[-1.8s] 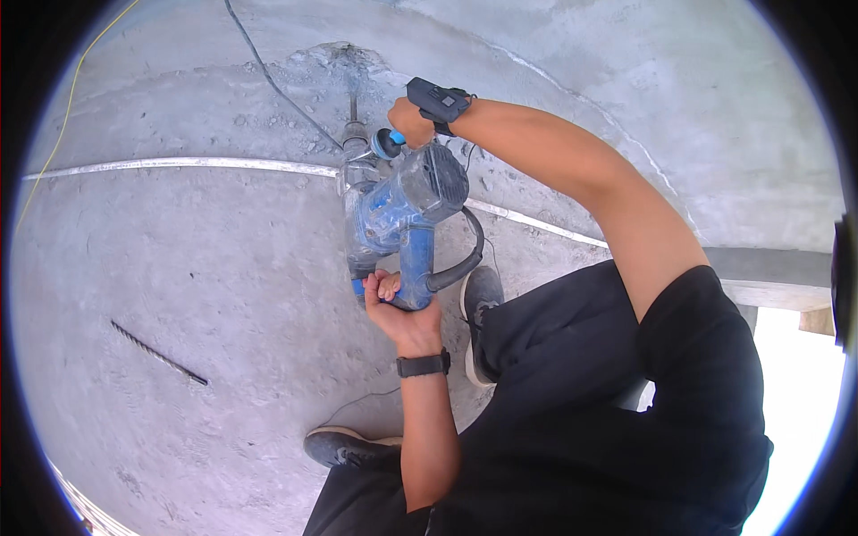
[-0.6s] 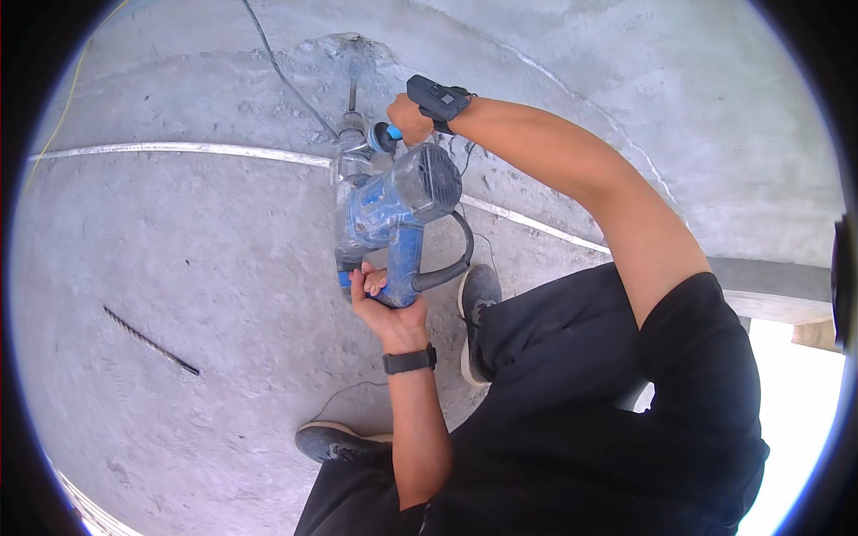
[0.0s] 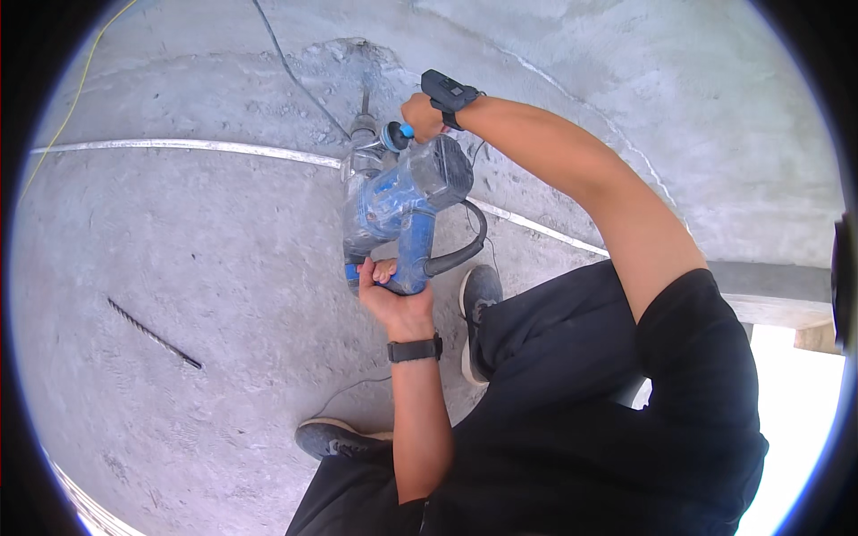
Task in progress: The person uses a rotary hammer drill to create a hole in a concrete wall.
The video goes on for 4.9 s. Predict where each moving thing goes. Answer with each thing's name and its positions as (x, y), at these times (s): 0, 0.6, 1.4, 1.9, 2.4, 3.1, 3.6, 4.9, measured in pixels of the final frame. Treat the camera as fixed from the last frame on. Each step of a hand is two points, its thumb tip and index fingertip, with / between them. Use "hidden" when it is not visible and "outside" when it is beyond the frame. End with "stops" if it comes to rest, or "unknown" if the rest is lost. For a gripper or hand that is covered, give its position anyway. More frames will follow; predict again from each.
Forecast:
left hand: (368, 255)/(371, 271) (369, 253)/(373, 272) (374, 253)/(378, 266) (382, 254)/(388, 260) (382, 253)/(386, 273) (360, 254)/(365, 253) (361, 255)/(364, 256) (349, 257)/(352, 255)
right hand: (423, 132)/(427, 125) (424, 130)/(430, 126) (426, 127)/(431, 119) (429, 134)/(434, 123) (429, 130)/(433, 119) (416, 124)/(423, 119) (431, 120)/(427, 119) (425, 147)/(438, 142)

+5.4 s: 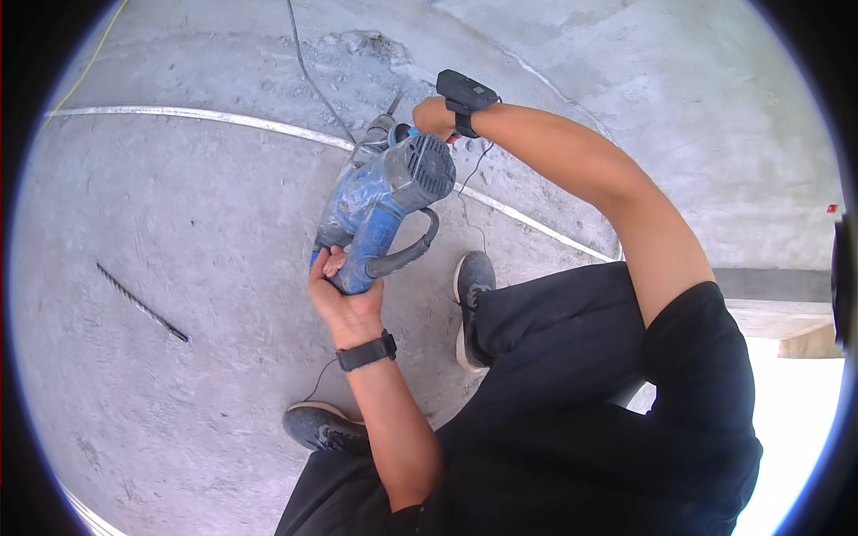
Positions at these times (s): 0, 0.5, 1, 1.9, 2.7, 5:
blue and gray rotary hammer drill: (371, 196) (360, 190) (334, 193) (412, 157) (420, 176) (496, 83)
left hand: (326, 246)/(332, 243) (312, 247)/(315, 249) (291, 244)/(290, 246) (473, 216)/(426, 173) (131, 363)/(132, 365) (376, 167)/(333, 156)
right hand: (441, 136)/(448, 131) (432, 126)/(431, 124) (378, 149)/(390, 139) (444, 217)/(431, 196) (433, 213)/(413, 182) (554, 77)/(524, 75)

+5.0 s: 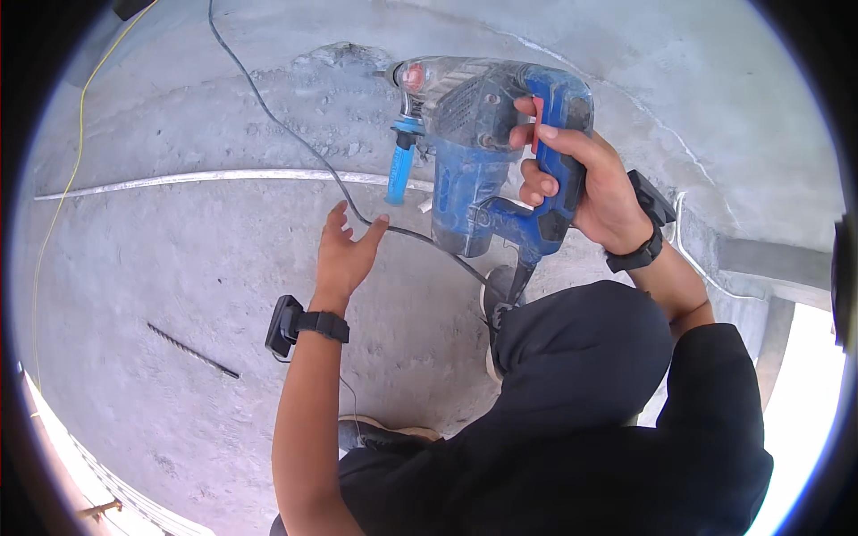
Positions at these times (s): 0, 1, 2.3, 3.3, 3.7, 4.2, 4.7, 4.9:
blue and gray rotary hammer drill: (483, 137) (470, 120) (460, 120) (461, 117) (464, 108) (460, 105) (450, 93) (451, 89)
left hand: (385, 217)/(344, 204) (425, 136)/(414, 152) (401, 135)/(389, 145) (406, 130)/(394, 138) (412, 127)/(399, 137) (410, 125)/(401, 136) (410, 121)/(403, 136) (411, 117)/(404, 133)
right hand: (548, 124)/(517, 114) (490, 75)/(484, 70) (506, 110)/(512, 109) (497, 98)/(501, 93) (498, 89)/(499, 90) (489, 69)/(493, 76) (456, 49)/(466, 61) (443, 45)/(455, 57)

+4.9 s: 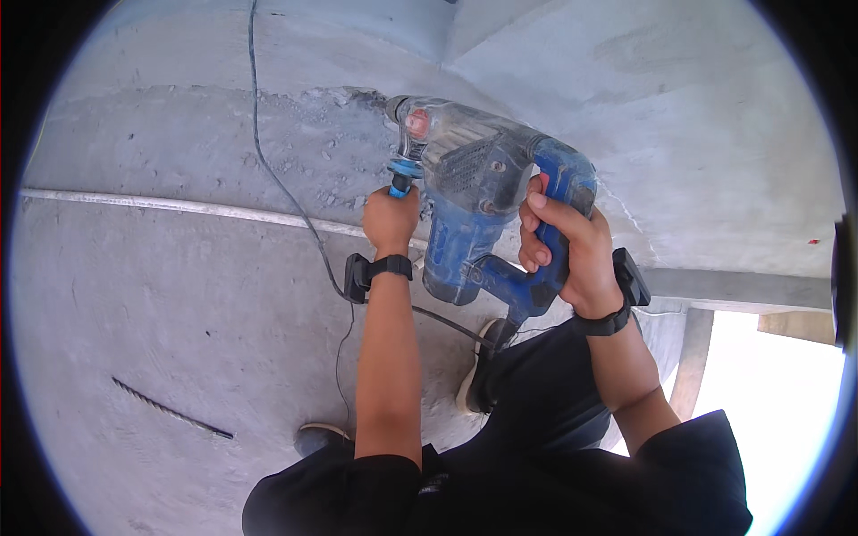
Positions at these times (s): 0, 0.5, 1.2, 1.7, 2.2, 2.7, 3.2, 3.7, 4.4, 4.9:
blue and gray rotary hammer drill: (480, 184) (479, 183) (478, 180) (478, 179) (471, 183) (488, 171) (484, 170) (485, 166) (491, 171) (500, 169)
left hand: (413, 184)/(401, 196) (415, 183)/(404, 195) (415, 179)/(405, 190) (414, 186)/(414, 192) (409, 189)/(410, 194) (426, 178)/(422, 189) (425, 178)/(417, 189) (425, 177)/(417, 188) (426, 178)/(416, 192) (434, 175)/(425, 188)
right hand: (539, 195)/(535, 198) (541, 185)/(535, 188) (534, 183)/(528, 189) (522, 203)/(513, 200) (518, 200)/(508, 200) (547, 177)/(542, 179) (541, 171)/(538, 179) (547, 162)/(543, 176) (552, 162)/(548, 177) (559, 161)/(558, 183)

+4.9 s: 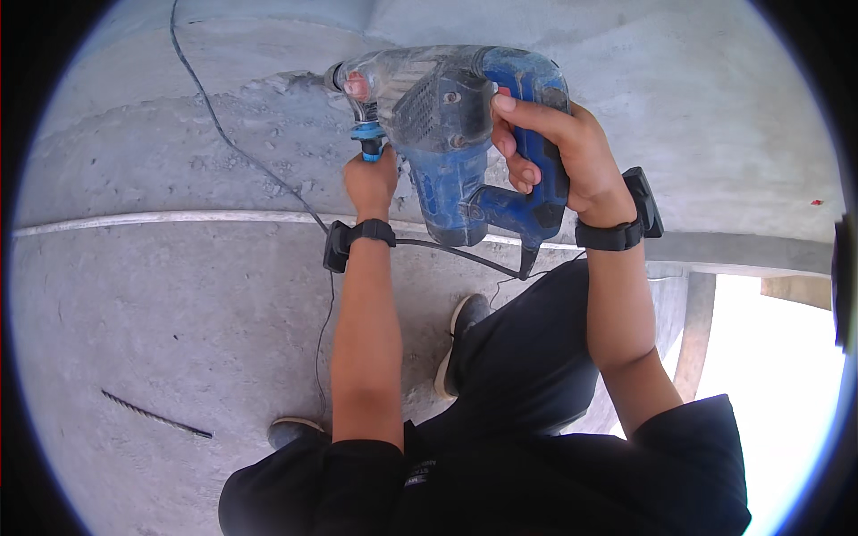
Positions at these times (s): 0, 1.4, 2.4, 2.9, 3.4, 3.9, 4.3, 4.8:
blue and gray rotary hammer drill: (450, 126) (451, 130) (447, 132) (451, 130) (445, 138) (429, 154) (424, 167) (418, 165)
left hand: (389, 143)/(381, 159) (393, 145)/(387, 160) (387, 145)/(379, 160) (392, 142)/(386, 159) (384, 147)/(378, 163) (370, 161)/(361, 173) (369, 168)/(367, 171) (389, 156)/(379, 164)
right hand: (502, 100)/(507, 128) (507, 105)/(504, 124) (490, 113)/(500, 138) (504, 108)/(508, 126) (494, 125)/(495, 144) (493, 160)/(488, 167) (482, 221)/(478, 202) (457, 231)/(461, 206)

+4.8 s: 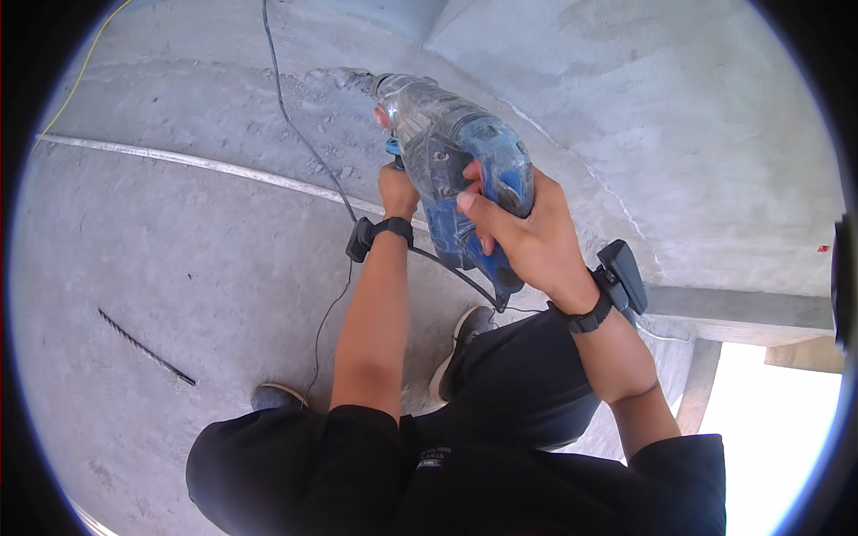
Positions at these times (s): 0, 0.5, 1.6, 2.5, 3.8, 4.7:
blue and gray rotary hammer drill: (445, 163) (446, 161) (448, 159) (436, 155) (449, 204) (445, 215)
left hand: (422, 160)/(411, 167) (425, 159)/(415, 166) (422, 158)/(415, 161) (417, 159)/(418, 161) (380, 175)/(367, 176) (378, 178)/(366, 178)
right hand: (467, 197)/(474, 184) (466, 199)/(474, 184) (469, 190)/(477, 182) (456, 191)/(462, 182) (517, 213)/(512, 210) (513, 215)/(509, 221)

